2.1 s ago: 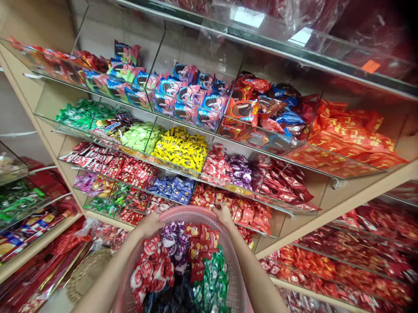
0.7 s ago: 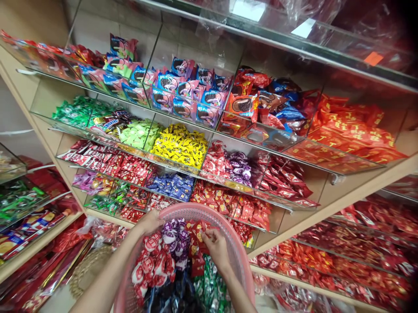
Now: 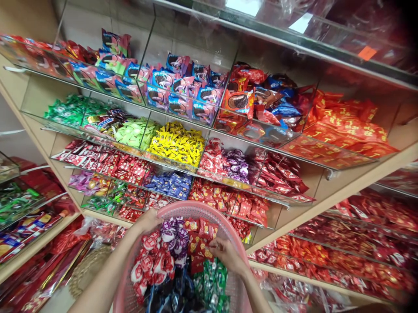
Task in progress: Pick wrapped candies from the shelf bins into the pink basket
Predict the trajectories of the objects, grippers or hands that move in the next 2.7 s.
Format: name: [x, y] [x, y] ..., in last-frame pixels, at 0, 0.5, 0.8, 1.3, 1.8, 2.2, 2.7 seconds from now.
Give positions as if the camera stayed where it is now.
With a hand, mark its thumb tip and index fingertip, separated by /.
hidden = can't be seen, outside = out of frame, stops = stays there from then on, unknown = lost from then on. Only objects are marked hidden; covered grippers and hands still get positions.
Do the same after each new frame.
red and gold wrapped candy: hidden hidden hidden hidden [221, 201] [210, 222] [193, 223]
right hand: [211, 248]/[210, 249] [216, 233]/[216, 232] [221, 207]/[222, 205] [218, 206]/[223, 199] [221, 205]/[226, 199] [210, 224]/[212, 219] [195, 224]/[197, 219]

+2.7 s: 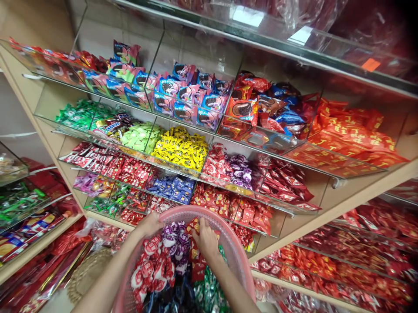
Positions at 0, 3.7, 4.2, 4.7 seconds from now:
red and gold wrapped candy: hidden [201, 193] [213, 202] [216, 231]
right hand: [197, 229]/[199, 224] [198, 196]/[200, 198] [212, 201]/[212, 206] [223, 234]/[223, 240]

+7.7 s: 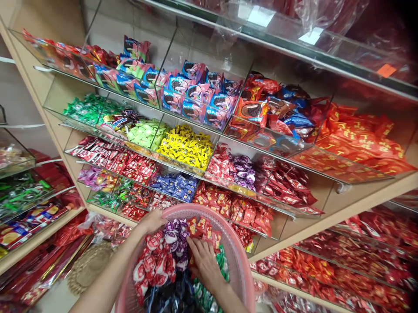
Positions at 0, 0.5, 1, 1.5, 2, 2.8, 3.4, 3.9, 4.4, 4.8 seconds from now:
red and gold wrapped candy: hidden hidden hidden [206, 196] [213, 214] [207, 250] hidden hidden hidden hidden
red and gold wrapped candy: hidden hidden hidden hidden hidden hidden hidden [213, 196] [216, 198] [219, 234]
right hand: [195, 264]/[188, 237] [197, 258]/[195, 230] [200, 200]/[206, 197] [202, 200]/[205, 197] [212, 218]/[212, 214] [213, 259]/[211, 252] [210, 245]/[213, 241] [211, 192]/[214, 196] [216, 192]/[218, 195] [223, 234]/[223, 239]

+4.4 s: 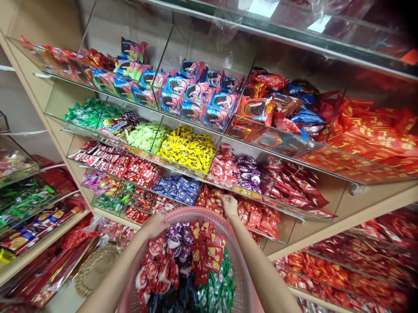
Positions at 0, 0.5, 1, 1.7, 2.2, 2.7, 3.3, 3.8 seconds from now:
pink plastic basket: [189, 274] [189, 276] [190, 277] [191, 272] [190, 259] [192, 260] [191, 264] [190, 267]
red and gold wrapped candy: [220, 201] [223, 239] [214, 262] hidden hidden hidden hidden hidden
right hand: [220, 195]/[222, 197] [228, 240]/[228, 244] [214, 247]/[214, 253] [222, 200]/[221, 199] unknown

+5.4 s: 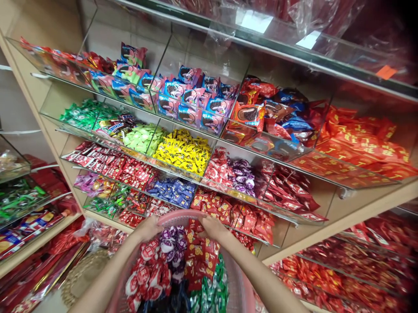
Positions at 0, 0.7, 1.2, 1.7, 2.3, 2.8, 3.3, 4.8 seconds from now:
red and gold wrapped candy: [198, 226] [210, 239] [213, 247] hidden hidden hidden hidden hidden
right hand: [199, 237]/[198, 222] [208, 234]/[216, 227] [212, 249]/[215, 235] [214, 248]/[215, 232] [215, 219]/[215, 211] [196, 201]/[201, 196] [209, 196]/[211, 198] [205, 196]/[210, 197]

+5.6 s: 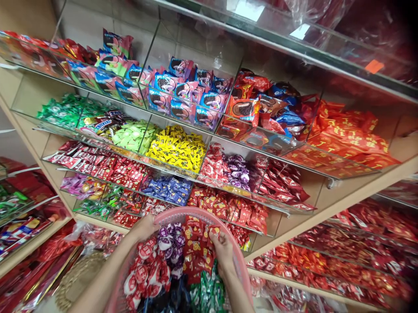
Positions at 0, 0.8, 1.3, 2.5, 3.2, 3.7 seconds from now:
red and gold wrapped candy: [214, 231] [212, 240] [211, 265] [210, 257] hidden hidden
right hand: [212, 233]/[212, 238] [216, 238]/[214, 240] [215, 257]/[213, 264] [207, 258]/[212, 251] [223, 211]/[217, 201] [219, 214]/[209, 198]

